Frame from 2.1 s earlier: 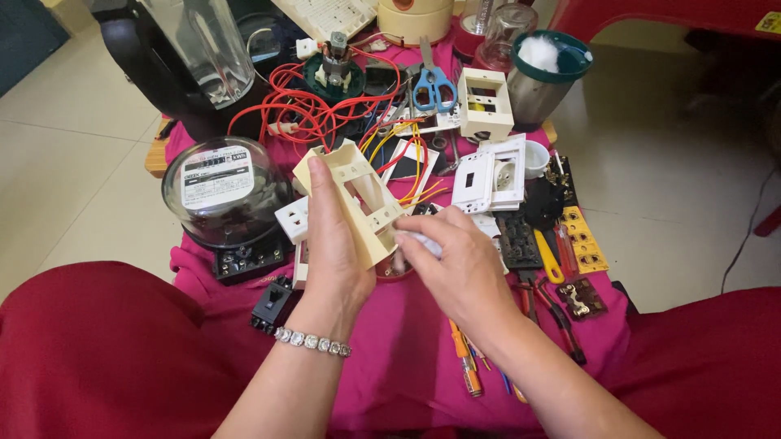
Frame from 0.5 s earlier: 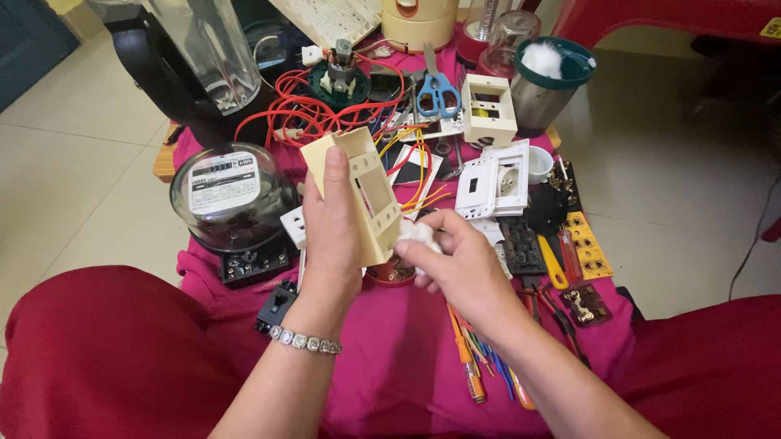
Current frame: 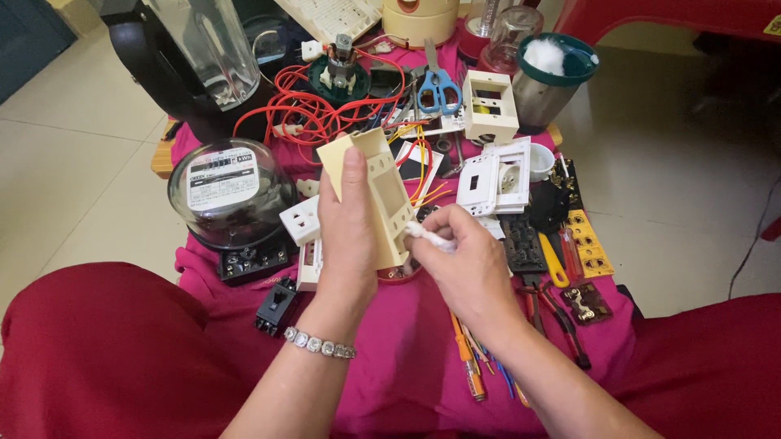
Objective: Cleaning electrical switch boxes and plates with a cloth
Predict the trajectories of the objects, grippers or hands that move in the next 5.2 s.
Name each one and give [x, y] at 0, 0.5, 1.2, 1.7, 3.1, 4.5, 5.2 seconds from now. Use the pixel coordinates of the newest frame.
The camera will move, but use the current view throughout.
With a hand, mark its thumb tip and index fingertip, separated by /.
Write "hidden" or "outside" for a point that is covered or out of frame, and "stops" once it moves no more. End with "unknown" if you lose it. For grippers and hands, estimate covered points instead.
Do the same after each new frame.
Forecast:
cream plastic switch box: [376, 198] [382, 205] [388, 207] [387, 207] [399, 228] [435, 216] [442, 223]
white cotton cleaning wad: [430, 237] [418, 256] [429, 253] [409, 283] [422, 227] [485, 180] [486, 186]
left hand: [349, 149]/[357, 155] [377, 165]/[350, 138] [383, 164]/[367, 134] [358, 162]/[362, 142] [363, 168]/[407, 195] [454, 255]/[438, 179] [443, 262]/[448, 184]
right hand: [410, 246]/[418, 234] [407, 256]/[397, 251] [416, 253]/[406, 254] [398, 256]/[400, 279] [411, 236]/[412, 215] [476, 171]/[478, 173] [462, 187]/[469, 196]

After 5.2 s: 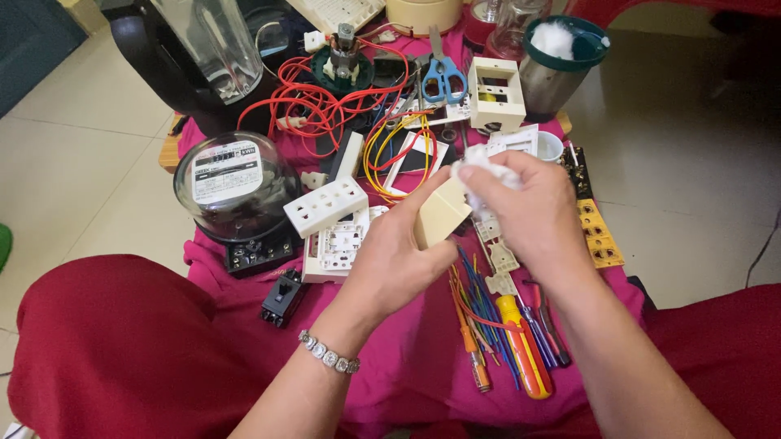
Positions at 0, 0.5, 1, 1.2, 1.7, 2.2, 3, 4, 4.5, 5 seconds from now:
cream plastic switch box: [443, 211] [433, 226] [429, 224] [417, 212] [381, 195] [382, 191] [436, 224] [430, 227] [432, 232] [433, 235]
white cotton cleaning wad: [488, 172] [493, 168] [475, 174] [467, 185] [449, 196] [448, 196] [463, 197] [453, 194] [447, 197] [454, 195]
left hand: [444, 250]/[449, 170] [406, 175]/[417, 181] [399, 168]/[417, 171] [387, 159]/[396, 161] [351, 146]/[355, 151] [353, 141]/[356, 142] [379, 164]/[413, 168] [399, 164]/[411, 168] [403, 170]/[416, 171] [399, 185]/[410, 178]
right hand: [464, 174]/[471, 183] [478, 162]/[480, 152] [457, 174]/[461, 166] [447, 180]/[453, 181] [429, 200]/[436, 196] [438, 198]/[441, 197] [458, 190]/[452, 169] [435, 198]/[434, 189] [426, 202]/[428, 193] [435, 200]/[434, 185]

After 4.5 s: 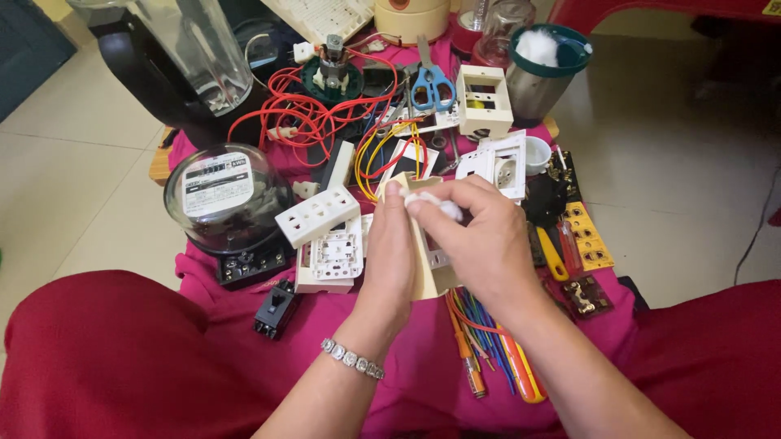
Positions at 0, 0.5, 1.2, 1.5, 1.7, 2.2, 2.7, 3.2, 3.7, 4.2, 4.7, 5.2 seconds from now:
cream plastic switch box: [423, 240] [424, 243] [434, 243] [355, 198] [355, 205] [340, 194] [354, 202] [364, 206] [358, 196] [379, 188] [370, 201] [410, 203]
white cotton cleaning wad: [437, 206] [444, 204] [451, 199] [400, 242] [397, 244] [388, 256] [399, 239] [401, 236] [411, 230] [441, 206] [428, 217] [463, 187]
left hand: [392, 181]/[406, 180] [390, 195]/[401, 187] [410, 186]/[399, 182] [318, 155]/[316, 156] [323, 155]/[312, 161] [320, 165]/[290, 159] [332, 188]/[344, 185] [342, 188]/[379, 193] [316, 176]/[360, 176] [324, 164]/[371, 168] [332, 179]/[349, 188] [386, 200]/[395, 200]
right hand: [417, 211]/[418, 202] [425, 209]/[424, 194] [434, 206]/[435, 187] [385, 255]/[380, 236] [382, 257]/[375, 239] [372, 268]/[366, 252] [388, 249]/[382, 221] [399, 245]/[386, 225] [403, 238]/[394, 218] [416, 212]/[425, 185] [408, 226]/[407, 194] [458, 177]/[460, 170]

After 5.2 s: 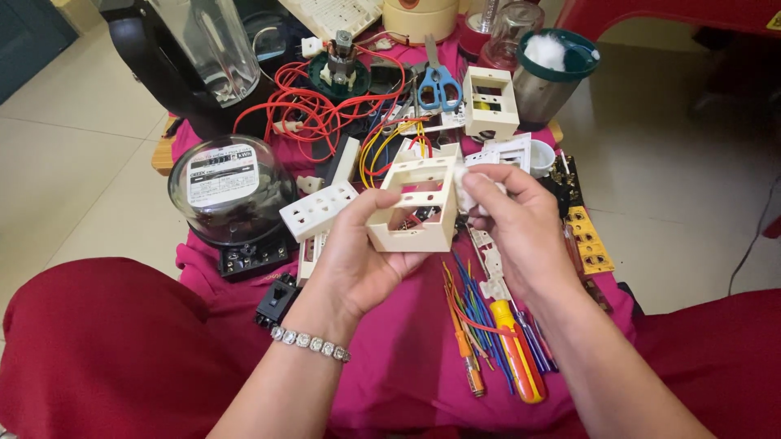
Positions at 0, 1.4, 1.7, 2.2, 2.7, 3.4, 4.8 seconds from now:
cream plastic switch box: [415, 202] [409, 212] [396, 206] [411, 215] [427, 221] [425, 258] [417, 255]
white cotton cleaning wad: [469, 188] [457, 186] [420, 208] [452, 185] [482, 165] [447, 194] [438, 201]
left hand: [391, 198]/[400, 199] [384, 206]/[398, 208] [363, 198]/[386, 203] [381, 205]/[412, 208] [390, 212]/[424, 222] [463, 236]/[428, 209] [471, 240]/[427, 197]
right hand: [464, 177]/[466, 170] [455, 192]/[461, 173] [415, 220]/[418, 195] [444, 192]/[451, 177] [481, 161]/[477, 153] [449, 197]/[447, 186] [444, 203]/[441, 194]

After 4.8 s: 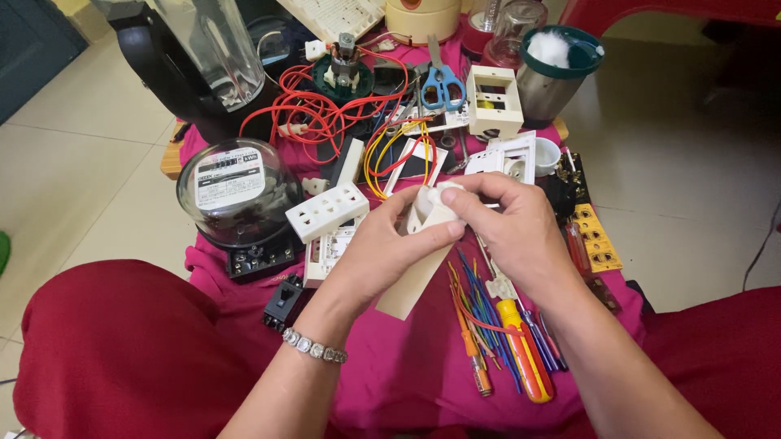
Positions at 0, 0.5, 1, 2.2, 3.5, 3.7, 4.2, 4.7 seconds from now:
cream plastic switch box: [421, 252] [422, 253] [438, 243] [419, 227] [432, 220] [414, 216] [418, 221] [432, 233]
white cotton cleaning wad: [442, 199] [438, 200] [476, 189] [443, 209] [473, 211] [467, 229] [457, 222] [466, 214]
left hand: [474, 236]/[430, 194] [474, 249]/[433, 196] [475, 272]/[434, 199] [455, 249]/[406, 179] [467, 260]/[424, 174] [449, 246]/[403, 171] [455, 256]/[416, 177] [465, 269]/[425, 193]
right hand: [448, 200]/[444, 191] [447, 202]/[442, 195] [490, 167]/[480, 160] [445, 210]/[440, 195] [459, 206]/[459, 193] [455, 221]/[447, 206] [451, 223]/[451, 213] [458, 216]/[455, 208]

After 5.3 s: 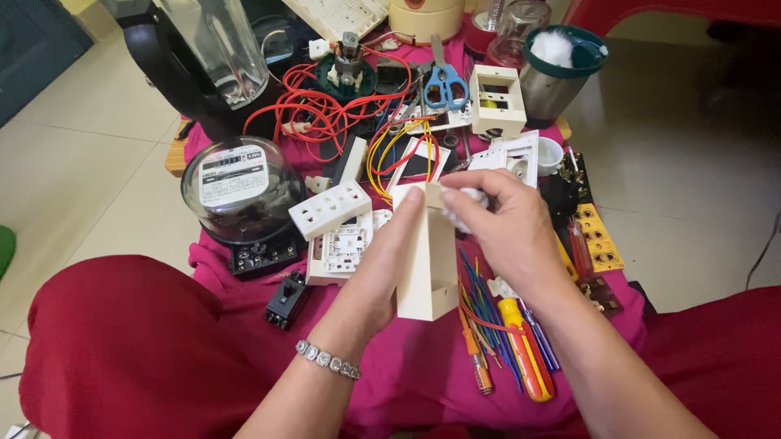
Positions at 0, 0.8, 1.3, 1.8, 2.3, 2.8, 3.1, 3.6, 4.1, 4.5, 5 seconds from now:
cream plastic switch box: [426, 250] [433, 253] [419, 222] [399, 209] [398, 208] [412, 218] [418, 217] [432, 225] [443, 231] [438, 237] [440, 231]
white cotton cleaning wad: [464, 206] [462, 201] [474, 194] [449, 214] [448, 225] [455, 219] [458, 216] hidden hidden hidden hidden
left hand: [414, 193]/[434, 215] [430, 187]/[442, 217] [381, 164]/[414, 179] [378, 150]/[405, 171] [377, 143]/[401, 170] [396, 156]/[418, 190] [413, 154]/[424, 186] [430, 167]/[414, 187] [443, 171]/[416, 194] [442, 175]/[414, 199] [439, 171]/[413, 191]
right hand: [441, 198]/[442, 181] [439, 202]/[430, 185] [468, 184]/[472, 165] [437, 222]/[429, 206] [432, 232]/[422, 218] [438, 217]/[425, 208] [430, 217]/[436, 199] [443, 229]/[445, 226] [443, 233]/[449, 232] [441, 233]/[455, 243] [450, 228]/[447, 226]

